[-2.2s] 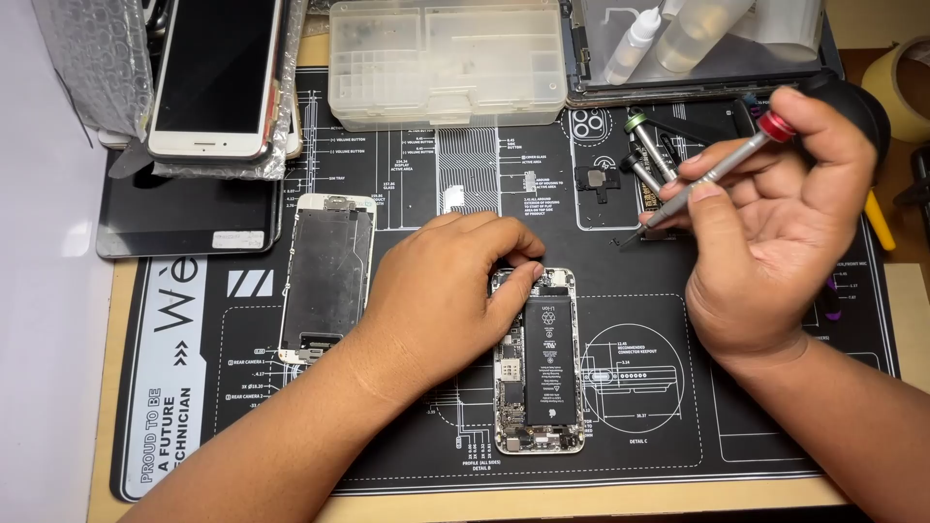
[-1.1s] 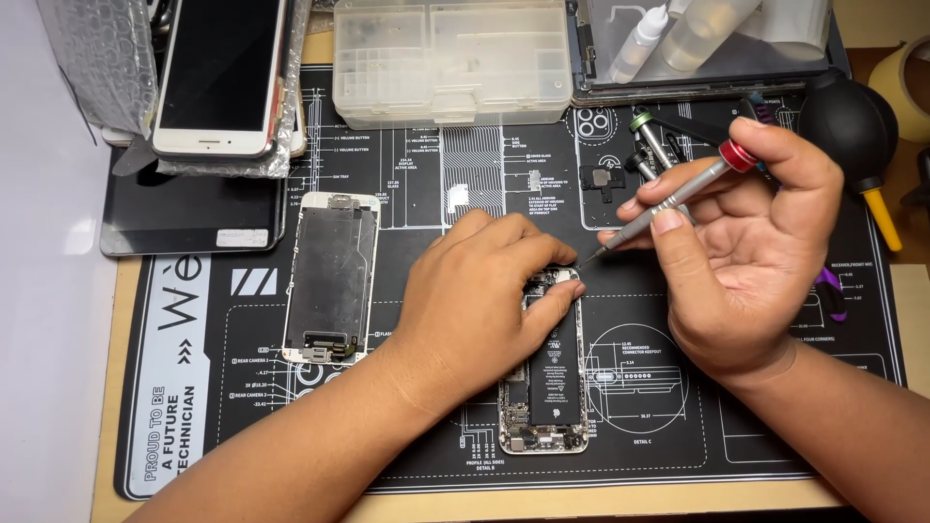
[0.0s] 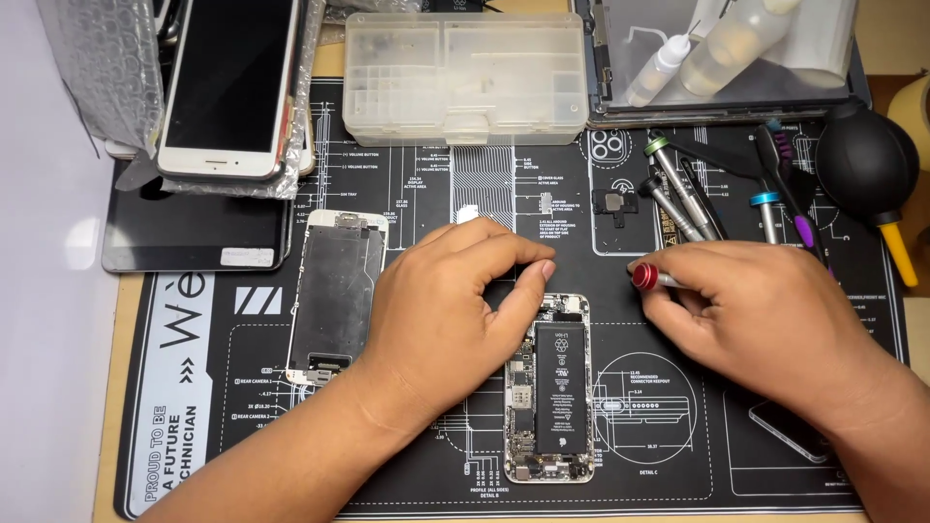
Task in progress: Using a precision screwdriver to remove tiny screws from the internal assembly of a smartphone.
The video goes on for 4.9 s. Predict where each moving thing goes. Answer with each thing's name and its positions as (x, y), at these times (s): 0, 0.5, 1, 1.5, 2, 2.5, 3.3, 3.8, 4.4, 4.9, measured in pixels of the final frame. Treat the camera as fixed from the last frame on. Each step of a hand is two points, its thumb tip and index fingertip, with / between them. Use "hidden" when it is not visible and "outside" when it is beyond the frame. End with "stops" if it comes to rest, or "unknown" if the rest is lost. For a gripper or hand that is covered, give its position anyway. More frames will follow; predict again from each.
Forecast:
silver precision screwdriver with red cap: (661, 280) (661, 268) (597, 309) (605, 291) (612, 286) (620, 286) stops
left hand: (541, 268)/(546, 264) (539, 273)/(546, 270) (535, 278)/(543, 276) (540, 290)/(545, 284) (549, 300)/(552, 293) (554, 298)/(553, 294) stops
right hand: (653, 285)/(651, 283) (654, 284)/(648, 270) (588, 317)/(577, 304) (575, 308)/(594, 321) (574, 307)/(603, 319) (582, 308)/(585, 316) (573, 309)/(588, 319) (572, 297)/(583, 313) (578, 294)/(577, 309) (579, 299)/(570, 307)

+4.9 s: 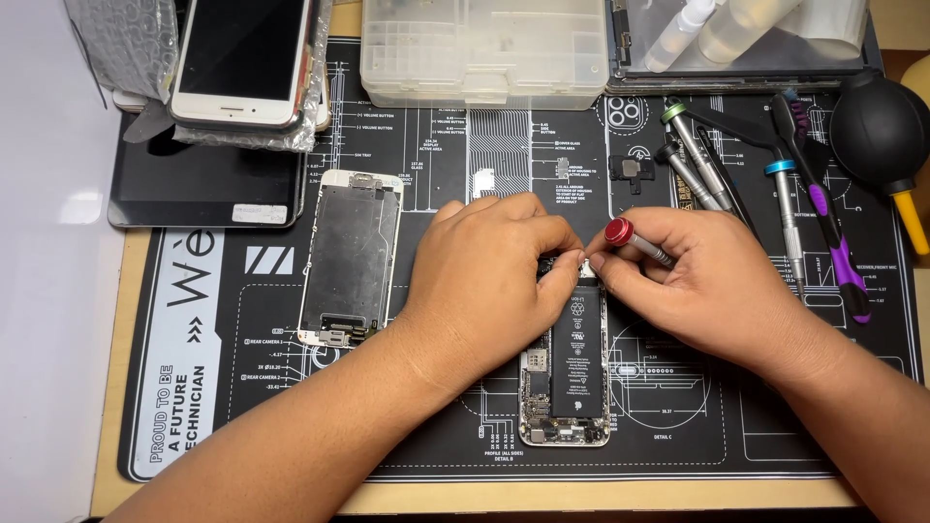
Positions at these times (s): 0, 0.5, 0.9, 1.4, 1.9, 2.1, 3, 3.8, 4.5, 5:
silver precision screwdriver with red cap: (641, 244) (633, 243) (644, 243) (758, 258) (675, 268) (681, 266) (687, 250) stops
left hand: (578, 253)/(572, 255) (569, 251)/(570, 253) (571, 257)/(573, 258) (576, 252)/(575, 257) (577, 251)/(574, 256) (575, 253)/(575, 257) (574, 257)/(575, 258) (569, 251)/(545, 283) (567, 253)/(566, 277) (571, 251)/(566, 279)
right hand: (598, 262)/(588, 271) (585, 271)/(596, 277) (598, 257)/(595, 274) (776, 245)/(725, 238) (677, 270)/(646, 263) (683, 268)/(648, 262) (695, 247)/(660, 244) (691, 244)/(657, 246) (694, 244)/(661, 238) (691, 239)/(661, 238)

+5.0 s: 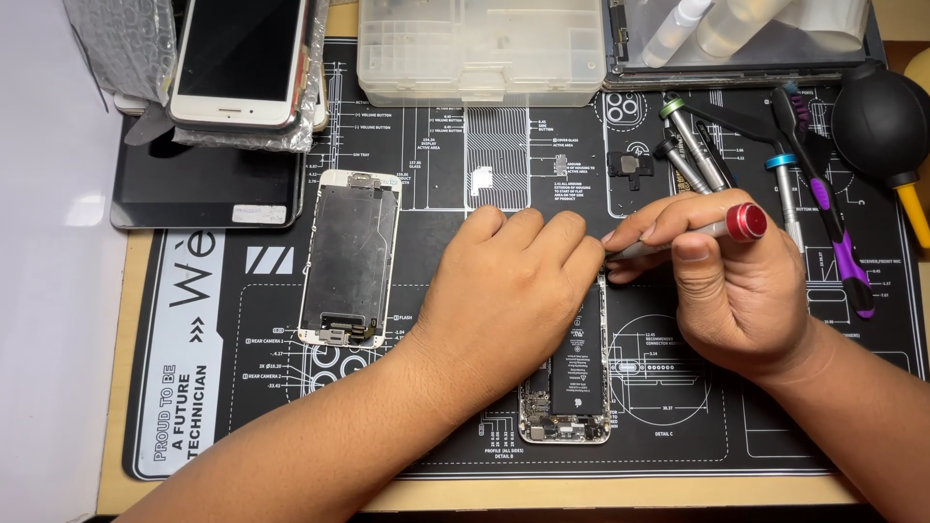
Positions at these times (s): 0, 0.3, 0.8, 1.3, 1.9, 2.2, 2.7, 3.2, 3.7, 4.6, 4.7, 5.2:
silver precision screwdriver with red cap: (683, 240) (680, 241) (679, 238) (678, 238) (680, 242) (683, 241) (702, 231) (795, 216) (771, 224) (755, 222) (754, 221) (744, 223)
left hand: (568, 248)/(564, 276) (563, 252)/(563, 273) (545, 275)/(544, 280) (547, 275)/(546, 286) (543, 279)/(543, 292) (542, 279)/(541, 295) (551, 269)/(528, 275) (600, 251)/(592, 247) (604, 262)/(588, 257) (605, 265)/(593, 256) stops
right hand: (688, 235)/(658, 234) (684, 239)/(657, 234) (682, 231)/(655, 231) (684, 231)/(654, 231) (687, 239)/(656, 237) (692, 238)/(658, 233) (687, 240)/(693, 217) (744, 215)/(864, 233) (724, 225)/(927, 179) (709, 227)/(882, 172) (706, 226)/(888, 169) (697, 229)/(871, 173)

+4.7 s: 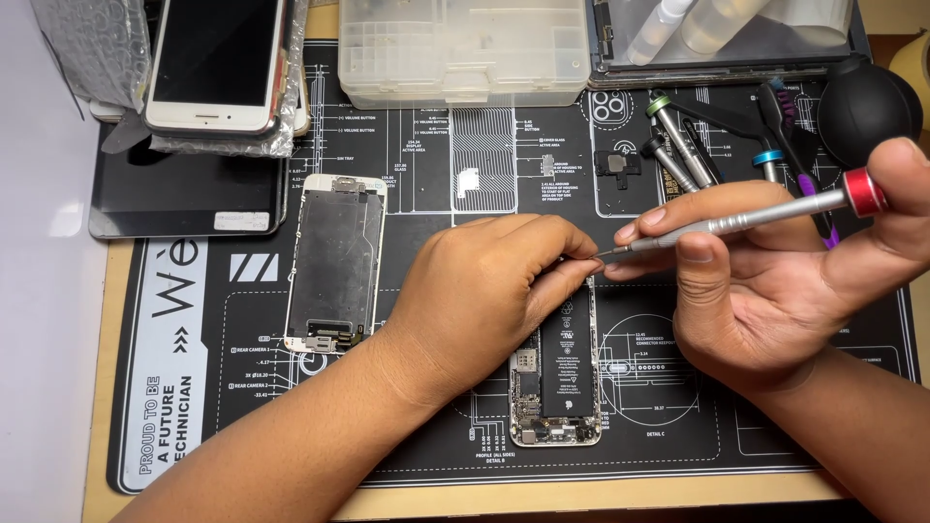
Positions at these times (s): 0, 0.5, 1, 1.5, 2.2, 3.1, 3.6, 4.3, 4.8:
silver precision screwdriver with red cap: (738, 222) (728, 224) (700, 209) (672, 205) (659, 211) (659, 212) (648, 213) (639, 234) (643, 227)
left hand: (592, 269)/(580, 260) (590, 270)/(581, 253) (562, 261)/(551, 255) (562, 258)/(542, 258) (561, 259)/(547, 258) (560, 257)/(546, 259) (561, 258)/(546, 261) (559, 255)/(546, 261) (556, 249)/(551, 249)
right hand: (691, 227)/(869, 169) (683, 230)/(852, 173) (666, 221)/(797, 146) (640, 225)/(735, 142) (630, 227)/(717, 153) (629, 229)/(717, 154) (623, 235)/(706, 149) (602, 264)/(680, 196) (606, 258)/(688, 183)

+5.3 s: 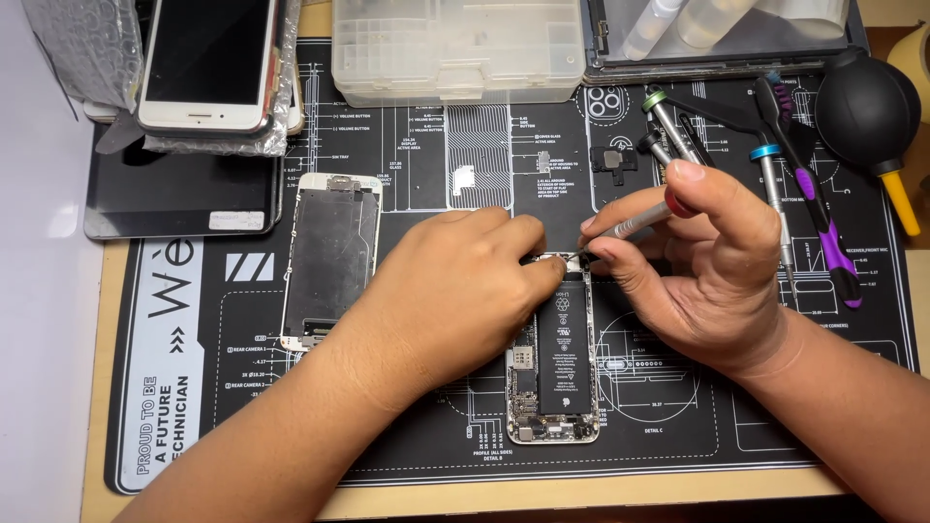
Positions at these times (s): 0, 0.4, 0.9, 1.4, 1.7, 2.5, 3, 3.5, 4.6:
silver precision screwdriver with red cap: (638, 222) (635, 221) (626, 228) (625, 229) (622, 231) (622, 223) (617, 238) (616, 236) (721, 235)
left hand: (527, 279)/(533, 277) (532, 278)/(534, 282) (534, 284)/(535, 284) (531, 279)/(530, 287) (531, 278)/(531, 290) (533, 283)/(537, 283) (529, 281)/(529, 290) (531, 281)/(530, 287) (538, 257)/(529, 261)
right hand: (601, 253)/(682, 176) (592, 252)/(673, 180) (602, 256)/(665, 190) (588, 257)/(661, 195) (595, 252)/(652, 200) (608, 240)/(658, 188) (580, 253)/(639, 211) (589, 246)/(644, 215) (662, 255)/(807, 229)

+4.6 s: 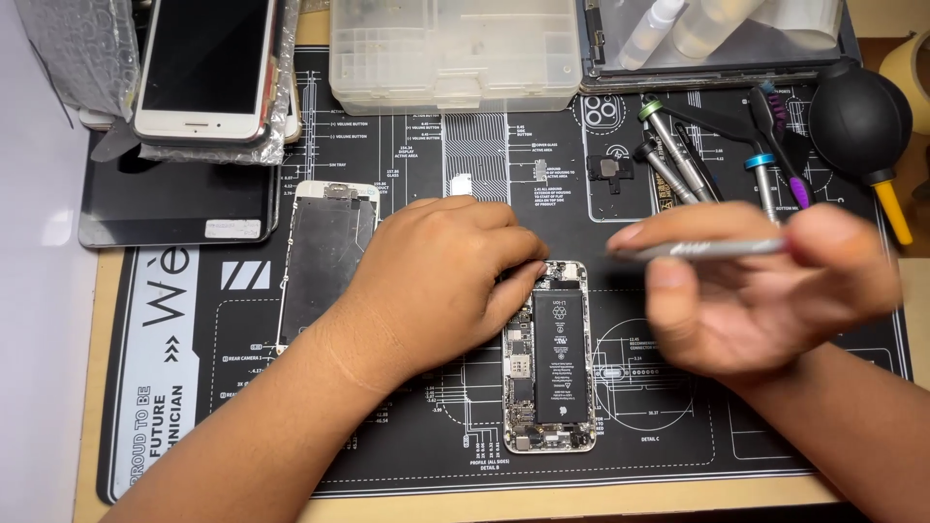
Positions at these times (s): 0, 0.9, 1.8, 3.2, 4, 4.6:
silver precision screwdriver with red cap: (715, 248) (721, 152) (724, 155) (692, 170) (666, 186) (664, 189)
left hand: (535, 267)/(525, 270) (532, 247)/(529, 243) (530, 250)/(523, 252) (535, 249)/(533, 241) (564, 262)/(549, 258) (562, 264)/(550, 257)
right hand: (657, 266)/(800, 244) (696, 163)/(804, 75) (702, 171)/(813, 79) (661, 186)/(767, 93) (632, 207)/(739, 115) (631, 210)/(739, 120)

